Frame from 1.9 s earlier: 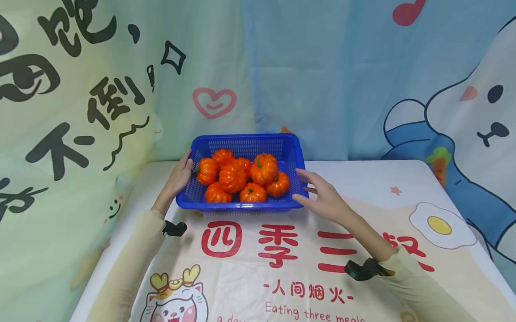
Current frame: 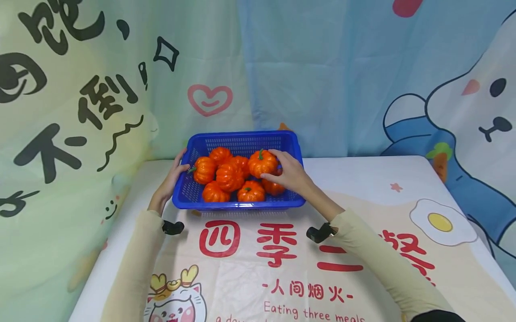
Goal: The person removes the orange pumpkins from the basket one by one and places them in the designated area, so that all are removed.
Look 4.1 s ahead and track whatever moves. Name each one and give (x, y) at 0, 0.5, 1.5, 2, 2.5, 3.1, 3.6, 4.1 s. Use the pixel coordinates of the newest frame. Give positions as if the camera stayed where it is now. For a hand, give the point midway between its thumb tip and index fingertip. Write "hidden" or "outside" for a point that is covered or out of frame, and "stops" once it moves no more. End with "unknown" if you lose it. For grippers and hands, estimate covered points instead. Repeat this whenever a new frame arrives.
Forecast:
orange pumpkin: (263, 165) (263, 164) (324, 180) (315, 165) stops
right hand: (271, 163) (271, 163) (332, 180) (322, 165) (322, 166) (320, 176) (313, 183) (287, 183)

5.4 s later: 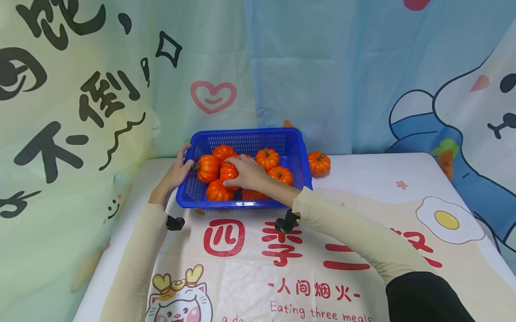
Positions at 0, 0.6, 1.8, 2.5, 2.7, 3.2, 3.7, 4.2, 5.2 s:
orange pumpkin: (231, 174) (254, 186) (327, 199) (351, 163) (350, 159) (344, 165) stops
right hand: (232, 172) (255, 186) (330, 194) (357, 160) (357, 158) (350, 164) (347, 163) (343, 170) (296, 184)

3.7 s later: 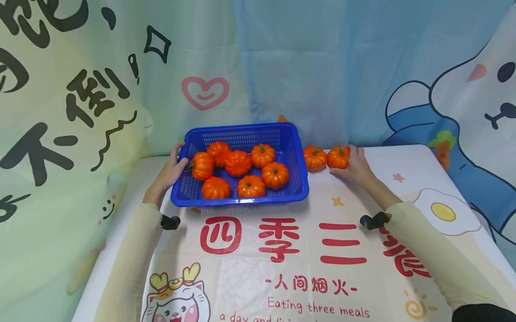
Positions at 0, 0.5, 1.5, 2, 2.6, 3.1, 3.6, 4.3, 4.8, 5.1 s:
orange pumpkin: (238, 163) (238, 163) (238, 163) (238, 163) (237, 165) (234, 162) (288, 198) (368, 169) (374, 157) (370, 160)
right hand: (344, 157) (339, 165) (291, 180) (245, 149) (239, 159) (239, 157) (294, 194) (374, 167) (382, 153) (378, 159)

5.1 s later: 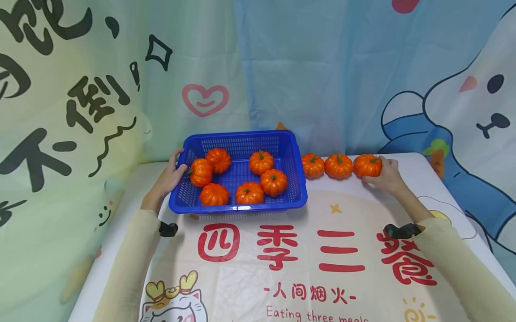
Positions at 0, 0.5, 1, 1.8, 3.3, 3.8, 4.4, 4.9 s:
orange pumpkin: (201, 173) (201, 173) (201, 173) (201, 173) (203, 170) (267, 200) (319, 184) (318, 191)
right hand: (376, 166) (377, 165) (352, 165) (291, 179) (207, 169) (272, 197) (328, 184) (323, 190)

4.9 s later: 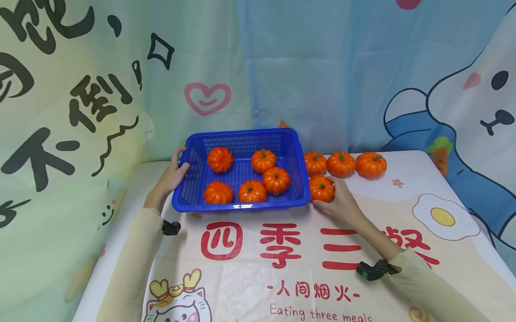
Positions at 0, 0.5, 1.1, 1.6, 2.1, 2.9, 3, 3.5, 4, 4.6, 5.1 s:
orange pumpkin: (220, 160) (220, 160) (220, 160) (220, 160) (220, 160) (220, 160) (220, 160) (220, 160) (218, 160) (212, 154) (271, 207)
right hand: (326, 188) (324, 186) (329, 180) (318, 186) (297, 190) (258, 174) (249, 165) (219, 149) (220, 156) (218, 151) (277, 198)

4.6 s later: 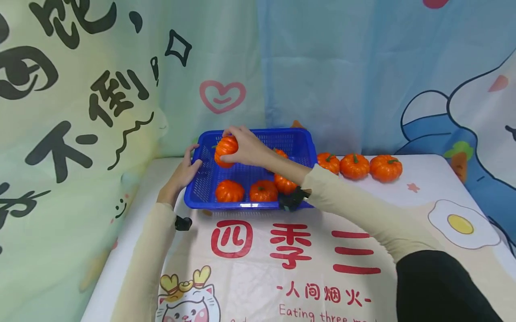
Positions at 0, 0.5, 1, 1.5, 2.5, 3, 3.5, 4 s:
orange pumpkin: (227, 152) (288, 206) (344, 212) (371, 191) (364, 190) stops
right hand: (231, 149) (291, 198) (349, 205) (378, 187) (370, 190) (373, 186) (352, 191) (329, 207)

